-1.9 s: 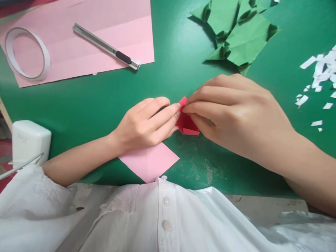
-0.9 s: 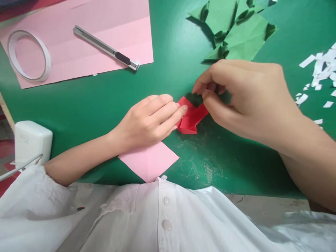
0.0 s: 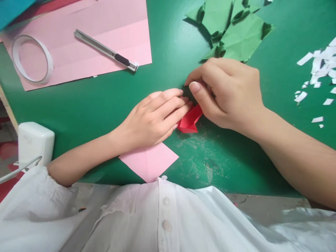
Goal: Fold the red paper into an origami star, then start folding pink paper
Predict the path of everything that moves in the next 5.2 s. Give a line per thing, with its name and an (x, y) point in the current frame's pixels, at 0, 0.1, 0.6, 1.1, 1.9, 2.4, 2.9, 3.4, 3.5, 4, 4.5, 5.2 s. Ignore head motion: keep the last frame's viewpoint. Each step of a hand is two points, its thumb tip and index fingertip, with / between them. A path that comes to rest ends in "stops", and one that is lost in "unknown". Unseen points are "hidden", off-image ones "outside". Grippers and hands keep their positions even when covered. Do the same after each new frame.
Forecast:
red origami paper: (189, 119) (189, 119) (183, 113) (181, 121) (181, 105) (174, 97) (174, 96) (175, 97) (175, 97) (175, 96) (177, 98) (179, 99)
left hand: (175, 120)/(193, 110) (176, 121)/(193, 110) (177, 123)/(192, 95) (175, 110)/(177, 106) (173, 112)/(180, 109) (173, 101)/(163, 101) (173, 102)/(162, 91) (172, 97)/(164, 96) (173, 99)/(165, 96) (174, 99)/(163, 91) (174, 98)/(163, 90) (177, 104)/(163, 94)
right hand: (192, 81)/(185, 85) (193, 81)/(185, 86) (185, 94)/(199, 103) (202, 107)/(189, 103) (182, 83)/(192, 103) (171, 99)/(177, 78) (172, 105)/(173, 98) (170, 105)/(175, 102) (169, 104)/(175, 104) (168, 103)/(176, 107) (174, 104)/(179, 111) (177, 103)/(184, 111)

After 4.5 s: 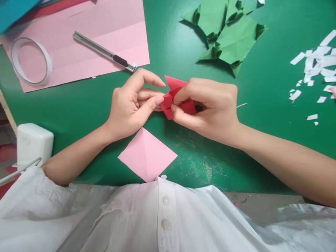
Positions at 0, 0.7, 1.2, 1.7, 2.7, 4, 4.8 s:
red origami paper: (175, 98) (177, 99) (177, 98) (179, 102) (177, 104) (171, 109) (167, 120)
left hand: (171, 98)/(161, 90) (175, 103)/(161, 94) (175, 108)/(161, 96) (173, 98)/(167, 105) (174, 101)/(164, 96) (165, 98)/(169, 98) (159, 100)/(173, 105)
right hand: (172, 103)/(177, 110) (174, 102)/(182, 111) (168, 103)/(183, 98) (167, 107)/(191, 91) (172, 109)/(177, 86) (167, 111)/(173, 99) (167, 105)/(173, 113)

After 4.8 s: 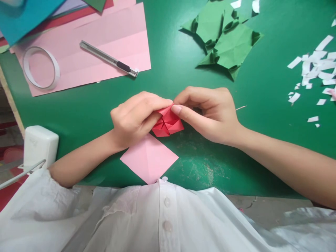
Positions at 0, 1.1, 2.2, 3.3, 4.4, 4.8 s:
red origami paper: (168, 122) (171, 121) (168, 115) (172, 119) (167, 114) (169, 112)
left hand: (161, 104)/(174, 108) (167, 110)/(174, 114) (172, 102)/(170, 93) (177, 116)/(165, 124) (170, 110)/(164, 117) (167, 106)/(164, 116)
right hand: (168, 108)/(174, 116) (174, 105)/(173, 113) (168, 111)/(177, 111) (170, 109)/(179, 116) outside outside

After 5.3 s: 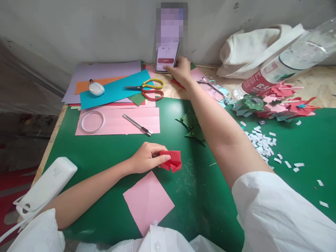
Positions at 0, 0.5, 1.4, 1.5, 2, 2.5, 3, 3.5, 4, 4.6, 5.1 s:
red origami paper: (171, 160) (165, 161) (160, 178) (159, 179) (162, 176) (161, 168) (163, 166) stops
left hand: (171, 157)/(167, 162) (165, 151)/(155, 162) (161, 167)/(153, 174) (161, 168)/(152, 175) (161, 167)/(154, 172) (159, 160)/(153, 165) (161, 163)/(155, 169) (160, 163)/(159, 151) (159, 163)/(160, 149) (158, 161)/(158, 157) (160, 165)/(159, 155)
right hand: (164, 63)/(166, 55) (181, 78)/(185, 87) (161, 166)/(174, 175) (161, 166)/(174, 176) (163, 166)/(173, 173) (167, 162)/(176, 170) (175, 161)/(174, 170) (166, 164)/(174, 172) (166, 162)/(174, 173) (162, 165)/(163, 156) (163, 161)/(166, 158)

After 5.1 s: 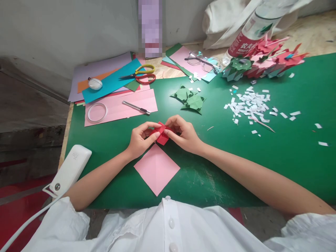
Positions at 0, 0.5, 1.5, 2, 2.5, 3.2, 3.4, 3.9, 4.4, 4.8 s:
right hand: (163, 130)/(166, 127) (163, 130)/(164, 132) (168, 133)/(165, 138) (164, 131)/(166, 134) (165, 131)/(167, 134) (164, 132)/(170, 126) (163, 133)/(170, 126) (163, 133)/(169, 137) (164, 129)/(171, 133) (164, 130)/(169, 134)

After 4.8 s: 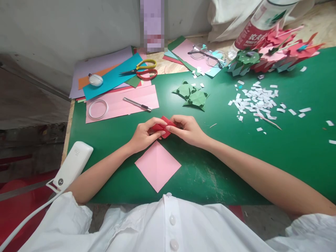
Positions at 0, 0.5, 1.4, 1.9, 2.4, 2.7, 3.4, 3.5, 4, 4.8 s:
red origami paper: (164, 127) (166, 129) (169, 130) (169, 130) (168, 130) (169, 130) (170, 130) (170, 130) (170, 130) (172, 133)
left hand: (166, 132)/(165, 125) (163, 131)/(167, 127) (168, 137)/(170, 135) (168, 137)/(168, 135) (167, 135)/(167, 136) (168, 135)/(169, 133) (169, 134)/(167, 135) (169, 134)/(167, 134) (169, 136)/(168, 135) (170, 144)/(174, 138)
right hand: (165, 127)/(171, 131) (170, 130)/(171, 131) (176, 130)/(176, 132) (176, 132)/(177, 137) (174, 134)/(178, 138) (174, 135)/(179, 138) (178, 133)/(176, 135) (178, 133)/(175, 135) (177, 134)/(180, 138) (175, 133)/(175, 130)

